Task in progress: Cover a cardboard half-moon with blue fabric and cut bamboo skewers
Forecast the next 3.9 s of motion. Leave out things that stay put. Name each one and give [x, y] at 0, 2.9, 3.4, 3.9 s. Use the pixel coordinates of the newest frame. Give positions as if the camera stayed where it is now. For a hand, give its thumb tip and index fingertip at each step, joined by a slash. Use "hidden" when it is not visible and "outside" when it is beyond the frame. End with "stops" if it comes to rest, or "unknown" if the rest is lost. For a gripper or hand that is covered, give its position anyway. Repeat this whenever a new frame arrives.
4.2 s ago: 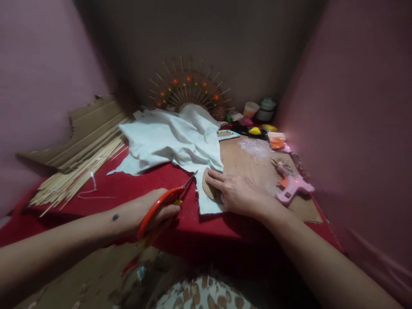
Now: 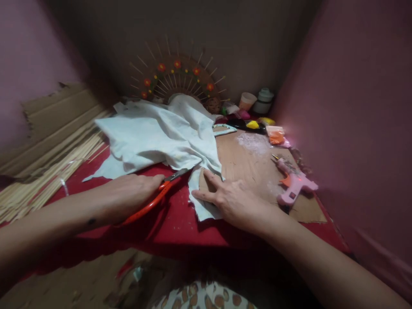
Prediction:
scissors with red and yellow handles: [165, 185] hidden hidden [169, 158]

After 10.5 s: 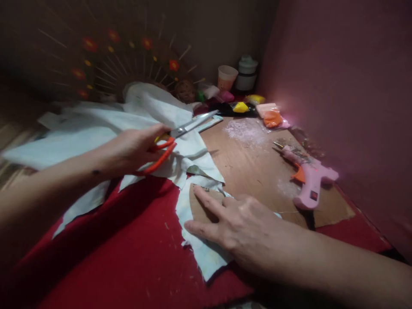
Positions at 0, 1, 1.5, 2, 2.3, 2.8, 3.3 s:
scissors with red and yellow handles: [171, 139] [8, 84] [92, 207] [79, 293] [103, 279] [128, 267] [137, 250]
large light blue fabric sheet: [122, 133] [86, 134] stops
left hand: [170, 151]/[172, 140] [29, 106]/[11, 87] [124, 210]/[103, 241] outside/[91, 302] outside [135, 295]/outside [140, 271]/[147, 288]
right hand: [216, 237]/[194, 223] [220, 228]/[190, 223] [226, 224]/[190, 214] [220, 238]/[190, 225] [222, 240]/[189, 220] [223, 239]/[190, 219] [224, 235]/[197, 229]

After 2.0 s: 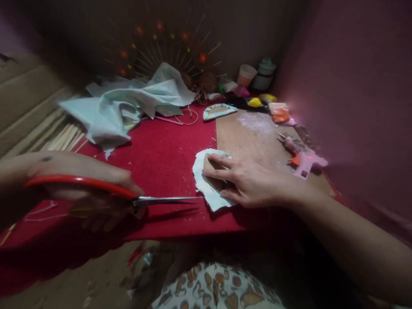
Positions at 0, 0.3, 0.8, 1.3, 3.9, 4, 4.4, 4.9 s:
scissors with red and yellow handles: [126, 199] [145, 190] [163, 185] [166, 181] hidden [162, 196] [169, 195] [173, 195]
left hand: [127, 212]/[128, 211] [146, 202]/[151, 219] [169, 198]/[162, 213] [169, 190]/[168, 209] unknown

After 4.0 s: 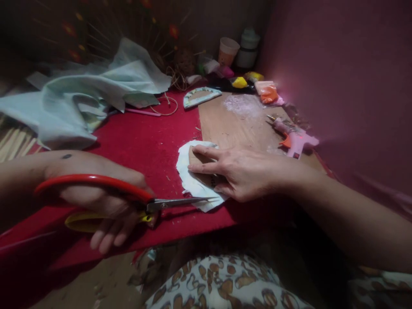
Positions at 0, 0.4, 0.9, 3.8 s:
scissors with red and yellow handles: [138, 204] [148, 201] [153, 200] [143, 222]
left hand: [144, 216]/[119, 256] [146, 217]/[132, 243] [158, 217]/[133, 242] [152, 236]/[131, 254]

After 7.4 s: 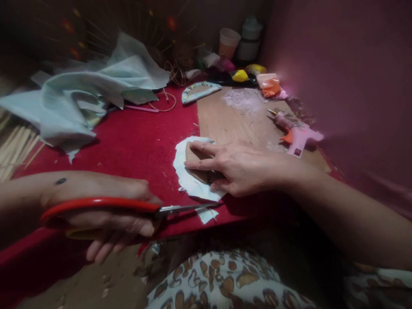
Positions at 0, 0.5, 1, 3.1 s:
scissors with red and yellow handles: [142, 212] hidden hidden [103, 181]
right hand: [215, 184]/[188, 171] [213, 186]/[185, 172] [207, 191]/[183, 167] [208, 176]/[186, 164]

